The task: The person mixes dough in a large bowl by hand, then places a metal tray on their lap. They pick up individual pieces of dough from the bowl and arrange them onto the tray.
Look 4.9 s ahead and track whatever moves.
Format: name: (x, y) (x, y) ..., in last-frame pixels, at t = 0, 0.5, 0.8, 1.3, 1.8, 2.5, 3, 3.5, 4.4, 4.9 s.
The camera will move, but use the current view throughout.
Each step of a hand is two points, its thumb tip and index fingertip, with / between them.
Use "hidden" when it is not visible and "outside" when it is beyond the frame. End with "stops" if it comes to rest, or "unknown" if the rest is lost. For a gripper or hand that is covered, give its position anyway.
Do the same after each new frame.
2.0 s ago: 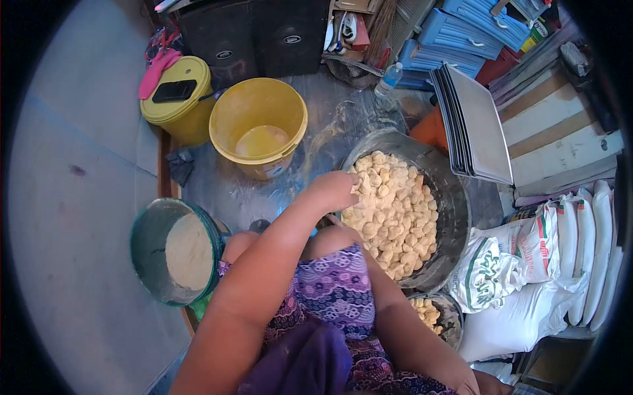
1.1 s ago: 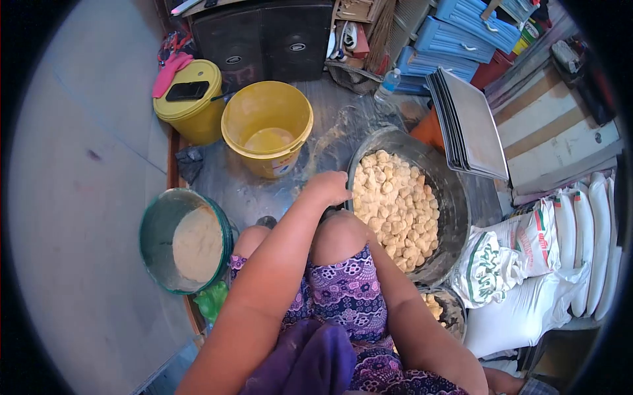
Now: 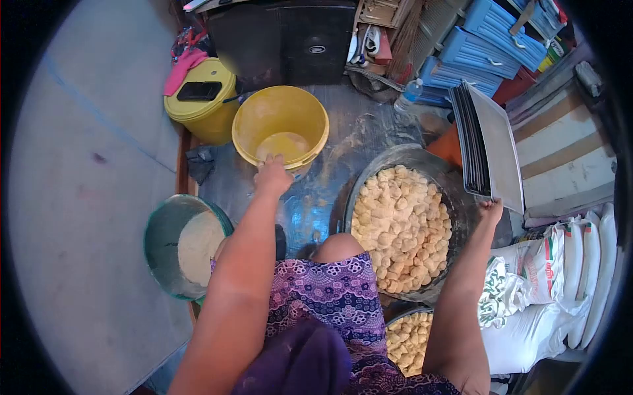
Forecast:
metal baking tray: (497, 146) (489, 190) (448, 180) (343, 136) (328, 150) (316, 150) (303, 158) stops
open yellow bucket: (281, 130) (296, 137) (313, 155) (289, 135) (259, 137) (259, 137) hidden hidden hidden hidden
left hand: (292, 174)/(280, 157) (299, 169)/(289, 170) (298, 188)/(288, 186) (295, 181)/(292, 175) (261, 153)/(272, 159) (264, 146)/(257, 148) (259, 165)/(263, 173) (255, 157)/(258, 165) (164, 274)/(142, 275) (190, 282)/(196, 276)
right hand: (496, 197)/(492, 198) (473, 218)/(480, 211) (427, 209)/(433, 200) (340, 178)/(341, 172) (292, 200)/(290, 197) (360, 174)/(367, 180) (352, 171)/(356, 168) (352, 166)/(355, 170) (203, 224)/(208, 193) (202, 204)/(211, 193)

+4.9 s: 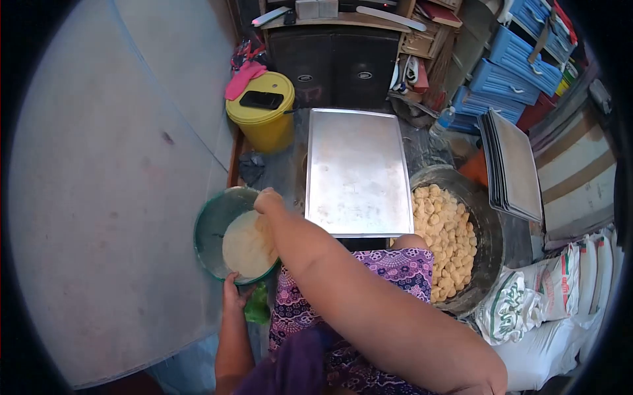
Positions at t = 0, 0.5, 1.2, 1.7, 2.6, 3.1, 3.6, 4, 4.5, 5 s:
green basin of crumbs: (237, 235) (239, 230) (245, 192) (251, 194) (246, 191) stops
clump of dough pieces: hidden hidden hidden hidden hidden hidden hidden (452, 279) (487, 263) (420, 148)
left hand: (235, 273)/(240, 270) (234, 269)/(238, 263) (220, 214)/(213, 210) unknown
right hand: (260, 201)/(268, 193) (264, 204)/(269, 198) (275, 184)/(279, 166) (298, 216)/(295, 191) (436, 255)/(446, 246) (439, 266)/(460, 259) (434, 270)/(451, 260) (445, 280)/(458, 276) (486, 266)/(494, 262) (423, 158)/(431, 140)

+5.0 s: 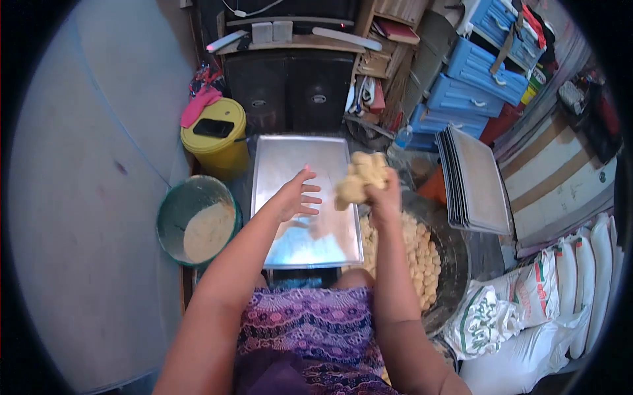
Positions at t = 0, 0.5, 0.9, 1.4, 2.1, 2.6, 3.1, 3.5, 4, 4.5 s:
clump of dough pieces: (362, 178) (300, 187) hidden hidden hidden hidden hidden hidden hidden hidden
dough ball: hidden hidden (282, 161) (275, 147) stops
dough ball: hidden hidden (322, 170) (316, 147) (329, 148) (314, 149) stops
dough ball: hidden hidden hidden hidden hidden (308, 172) (330, 147) stops
dough ball: hidden hidden hidden hidden hidden hidden (309, 177) (274, 170) (273, 167) (271, 163)
dough ball: hidden hidden hidden hidden hidden hidden hidden hidden (301, 195) (311, 174)
left hand: (308, 167)/(316, 179) (298, 192)/(295, 187) (278, 157)/(277, 156) (276, 150)/(273, 144) (290, 151)/(292, 140) (299, 162)/(298, 154) (310, 179)/(310, 174) (273, 170)/(271, 157) (281, 169)/(286, 157) (296, 173)/(299, 168)
right hand: (365, 188)/(375, 168) (304, 198)/(312, 178) (321, 183)/(330, 168) (313, 157)/(316, 153) (324, 146)/(331, 141) (310, 171)/(310, 166) (326, 152)/(323, 145) (300, 183)/(299, 179) (308, 197)/(304, 184) (309, 169)/(315, 168)

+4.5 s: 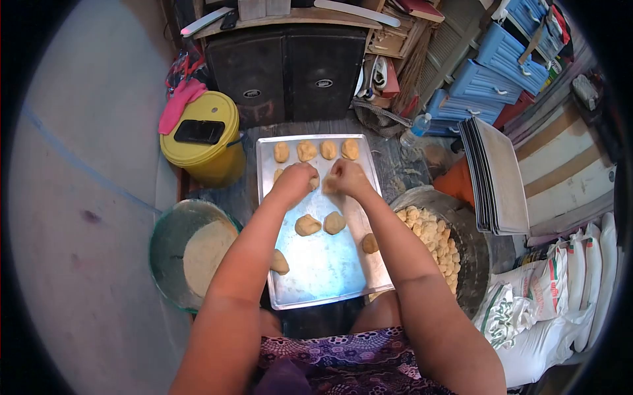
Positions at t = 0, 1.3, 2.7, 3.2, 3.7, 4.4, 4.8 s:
dough ball: (308, 225) (308, 225) (314, 199) (293, 206) (289, 210) stops
dough ball: (279, 263) (279, 263) (279, 263) (279, 263) (291, 274) (352, 220) (360, 238)
left hand: (312, 186)/(315, 179) (287, 183)/(284, 165) (315, 208)/(307, 200) (295, 215)/(286, 197) (290, 273)/(282, 260) (339, 210)/(343, 206) (289, 222)/(290, 202)
right hand: (328, 180)/(334, 177) (356, 232)/(359, 219) (356, 180)/(359, 166) (317, 218)/(313, 216) unknown

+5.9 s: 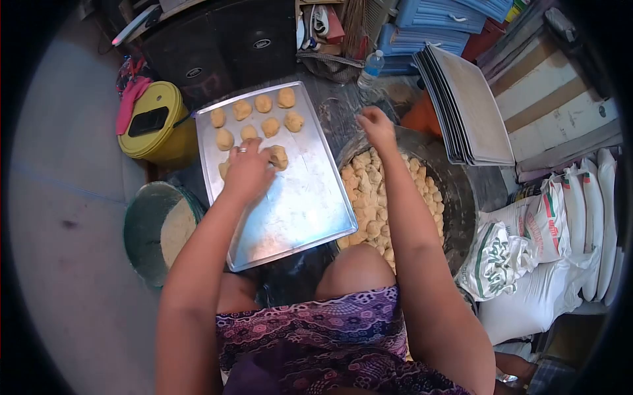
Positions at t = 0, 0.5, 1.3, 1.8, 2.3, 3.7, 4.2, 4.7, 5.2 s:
dough ball: hidden hidden hidden hidden hidden hidden hidden (316, 209) (311, 185)
left hand: (274, 172)/(268, 153) (400, 239)/(397, 232) (377, 232)/(375, 219) (374, 246)/(373, 226) (367, 222)/(360, 199) (243, 212)/(235, 209) (231, 211)/(224, 202) (260, 211)/(267, 200) (293, 221)/(291, 214)
right hand: (356, 124)/(362, 120) (385, 238)/(397, 226) (391, 254)/(402, 243) (386, 269)/(399, 247) (415, 247)/(428, 239) (301, 156)/(299, 144) (255, 194)/(259, 180) (286, 199)/(287, 180) (309, 191)/(302, 179)

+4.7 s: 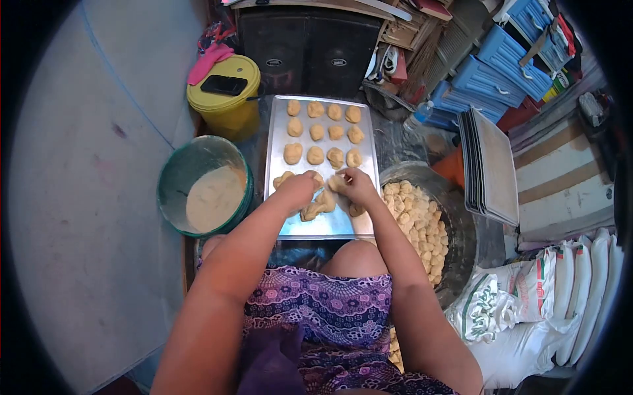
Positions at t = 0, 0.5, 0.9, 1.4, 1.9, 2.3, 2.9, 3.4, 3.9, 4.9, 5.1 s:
dough ball: (356, 208) (359, 187) stops
dough ball: (298, 198) (298, 198) (298, 198) (298, 198) (299, 206) (296, 207) (291, 208) stops
dough ball: (325, 201) (325, 201) (325, 201) (325, 201) (335, 205) (343, 208) stops
dough ball: hidden hidden hidden hidden hidden hidden hidden hidden (426, 234) (360, 212) hidden
left hand: (310, 195)/(317, 188) (338, 210)/(336, 205) (338, 201)/(342, 190) (286, 184)/(289, 173) (299, 215)/(298, 200) (308, 209)/(300, 196) (298, 209)/(296, 207) (421, 259)/(423, 250) (376, 210)/(371, 205) (318, 187)/(317, 182) (315, 191)/(313, 184)
right hand: (335, 192)/(338, 178) (357, 191)/(354, 180) (355, 184)/(357, 178) (329, 194)/(330, 184) (318, 209)/(320, 199) (339, 209)/(345, 197) (396, 224)/(403, 224) (392, 275)/(398, 270) (421, 238)/(426, 232) (357, 188)/(359, 177) (354, 193)/(356, 181)

